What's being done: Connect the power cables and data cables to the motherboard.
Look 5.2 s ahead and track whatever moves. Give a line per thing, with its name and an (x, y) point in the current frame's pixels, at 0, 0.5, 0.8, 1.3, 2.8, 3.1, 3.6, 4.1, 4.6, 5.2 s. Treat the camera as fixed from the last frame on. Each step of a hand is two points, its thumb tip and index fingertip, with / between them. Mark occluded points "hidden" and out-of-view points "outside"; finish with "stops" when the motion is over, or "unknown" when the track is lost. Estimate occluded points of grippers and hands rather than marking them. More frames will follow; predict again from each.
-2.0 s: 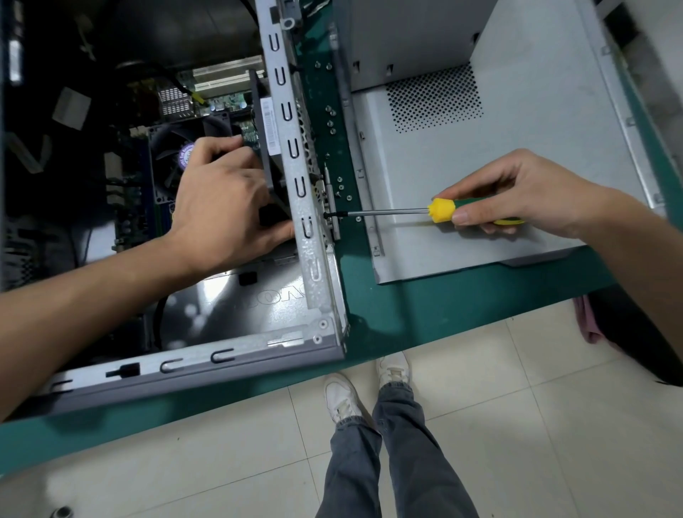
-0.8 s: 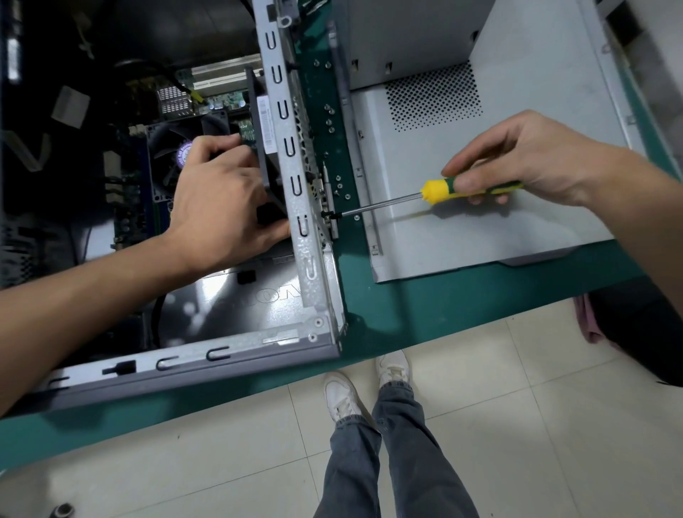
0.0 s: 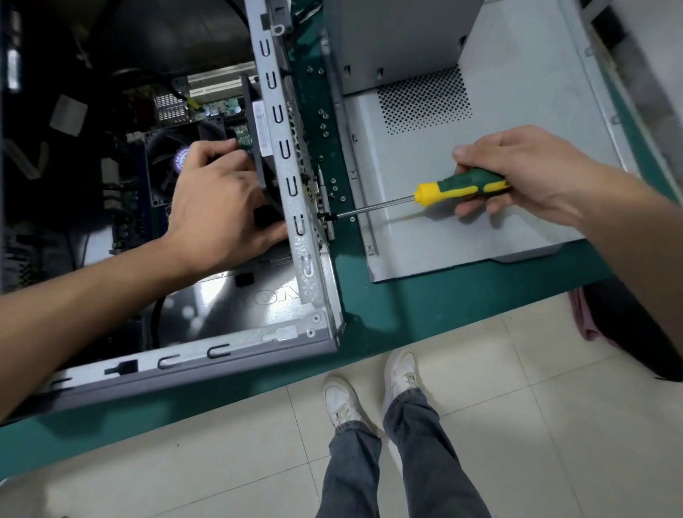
right hand: (450, 160)/(462, 174) (458, 168)/(463, 186) (459, 166)/(464, 191) (471, 177)/(472, 177) (470, 162)/(471, 175) (471, 168)/(470, 174) (473, 160)/(475, 193) (484, 169)/(484, 173) (476, 156)/(479, 186) (474, 174)/(474, 189)

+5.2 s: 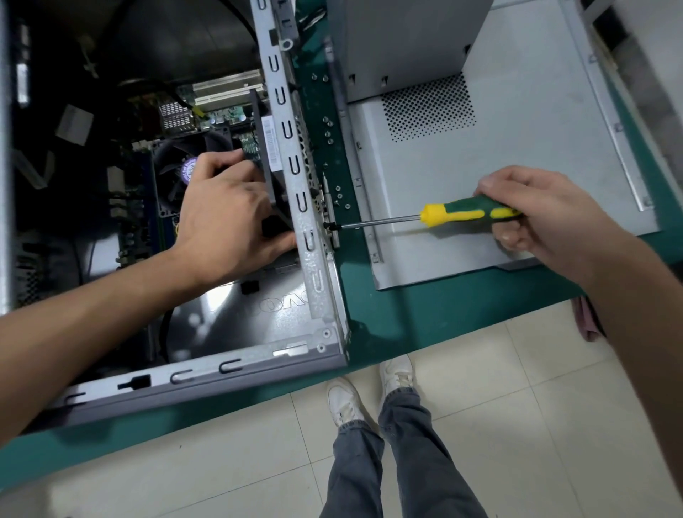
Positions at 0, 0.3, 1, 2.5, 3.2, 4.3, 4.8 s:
green and yellow screwdriver: (432, 216) (432, 213) (433, 214) (433, 216) (432, 212) (447, 188) outside
left hand: (308, 213)/(269, 221) (307, 213)/(269, 223) (307, 211)/(272, 221) (304, 202)/(270, 225) (304, 208)/(271, 224) (288, 244)/(258, 239) (268, 270)/(295, 210)
right hand: (480, 184)/(479, 199) (489, 189)/(487, 189) (487, 194)/(490, 191) (482, 196)/(479, 200) (480, 187)/(481, 196) (479, 235)/(458, 245) (249, 30)/(301, 60)

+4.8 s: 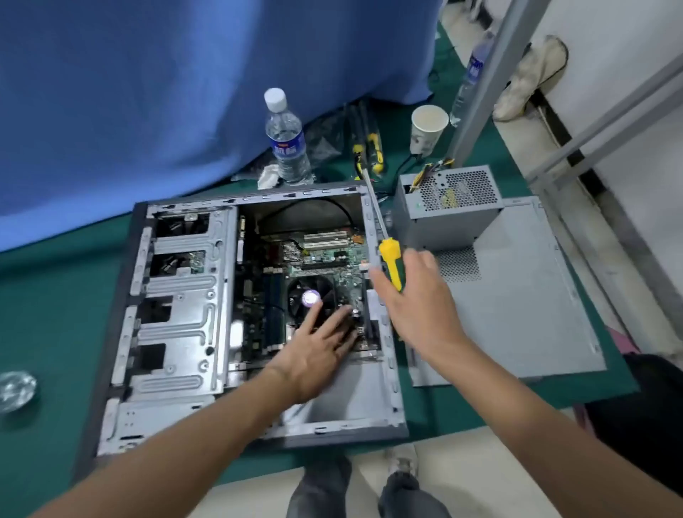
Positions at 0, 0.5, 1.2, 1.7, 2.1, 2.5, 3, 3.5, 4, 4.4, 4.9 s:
green and yellow screwdriver: (390, 250) (343, 259) (345, 261) (342, 266) (341, 264) (398, 253) (407, 301) (400, 301) (408, 283) (373, 230) (326, 220)
left hand: (338, 363)/(360, 326) (303, 333)/(324, 297) (234, 297)/(221, 254) (236, 297)/(222, 256) (235, 298)/(222, 253) (233, 291)/(223, 252) (233, 296)/(223, 255) (235, 297)/(223, 255) (235, 297)/(223, 255) (234, 296)/(224, 256) (301, 249)/(311, 234)
right hand: (371, 264)/(391, 276) (352, 287)/(363, 266) (351, 284)/(363, 270) (344, 289)/(361, 273) (343, 284)/(359, 272) (377, 262)/(387, 277) (398, 317)/(396, 322) (409, 316)/(395, 316) (395, 300)/(394, 301) (348, 249)/(354, 257) (291, 247)/(301, 251)

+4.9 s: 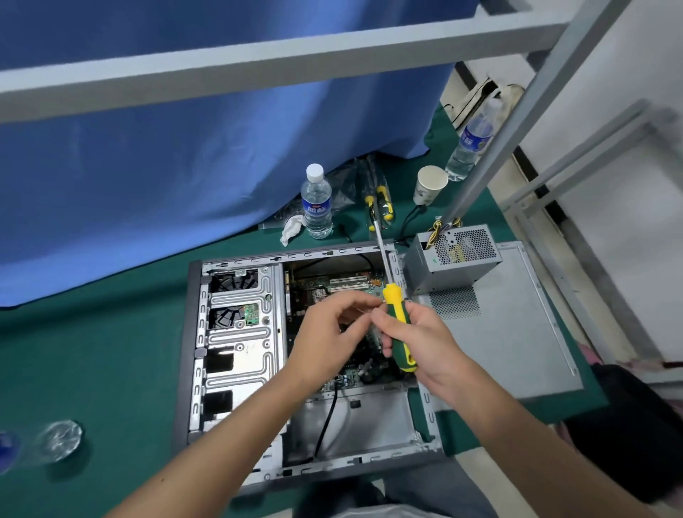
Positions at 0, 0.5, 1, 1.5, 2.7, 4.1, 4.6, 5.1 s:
green and yellow screwdriver: (393, 294) (427, 307) (429, 320) (431, 321) (397, 280) (384, 255) (393, 252) (393, 248)
small silver screw: hidden (362, 301) (344, 300) (349, 314) hidden hidden (369, 278) (370, 274)
left hand: (373, 317)/(379, 304) (359, 308)/(364, 304) (334, 302)/(345, 296) (344, 314)/(350, 308) (362, 298)/(365, 297) (370, 285)/(376, 283) (365, 290)/(369, 287) (365, 290)/(369, 286)
right hand: (367, 316)/(372, 318) (412, 320)/(428, 333) (423, 331)/(447, 332) (431, 329)/(454, 327) (393, 285)/(401, 275) (394, 251)/(380, 240) (415, 240)/(408, 224) (420, 235)/(413, 220)

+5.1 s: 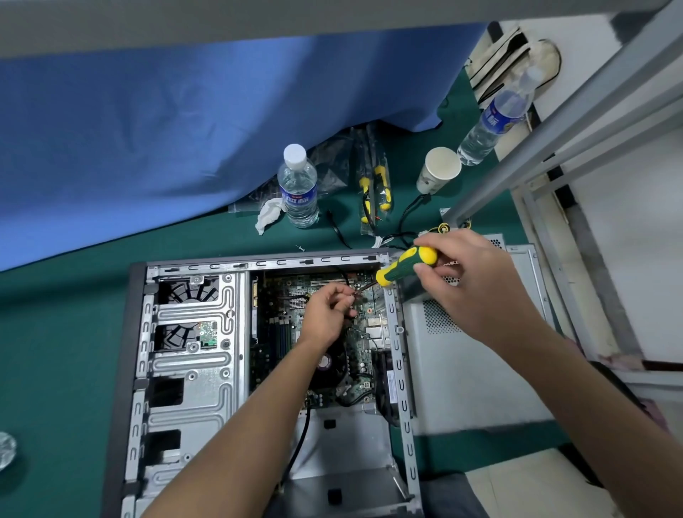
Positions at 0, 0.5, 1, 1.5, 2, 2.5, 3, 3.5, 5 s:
green and yellow screwdriver: (384, 278) (386, 276) (386, 274) (387, 275) (382, 276) (370, 282) (371, 278) (372, 276) (364, 284)
left hand: (349, 301)/(353, 297) (346, 299)/(353, 296) (344, 297)/(352, 295) (347, 299)/(351, 298) (359, 297)/(364, 292) (351, 290)/(354, 283) (359, 287)/(356, 281) (360, 293)/(361, 295) (234, 348)/(226, 309)
right hand: (422, 264)/(414, 242) (426, 259)/(416, 238) (425, 255)/(420, 238) (425, 252)/(424, 235) (392, 258)/(380, 235) (377, 275)/(363, 259) (384, 275)/(363, 261) (375, 271)/(361, 255) (368, 278)/(356, 261)

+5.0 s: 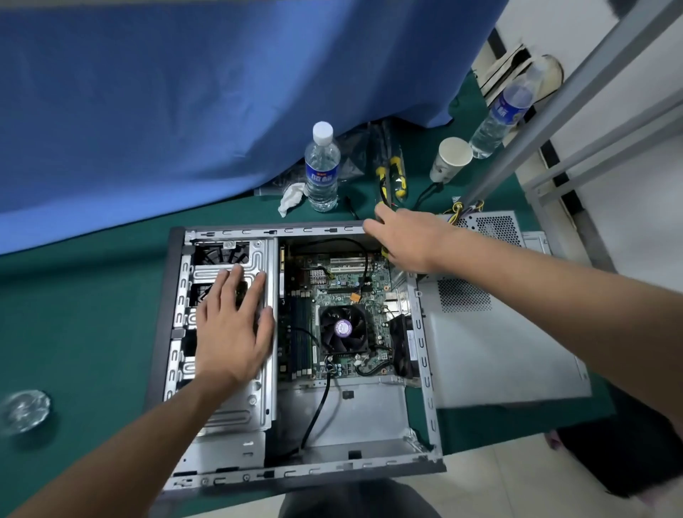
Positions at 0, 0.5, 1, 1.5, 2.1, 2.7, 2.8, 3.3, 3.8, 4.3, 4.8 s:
right hand: (389, 244)/(378, 230) (379, 234)/(390, 222) (381, 247)/(378, 228) (383, 245)/(382, 235) (374, 240)/(391, 227) (387, 243)/(383, 232) (373, 242)/(389, 229) (377, 242)/(377, 226) (377, 241)/(390, 227) (372, 243)/(387, 232) (390, 235)/(391, 225)

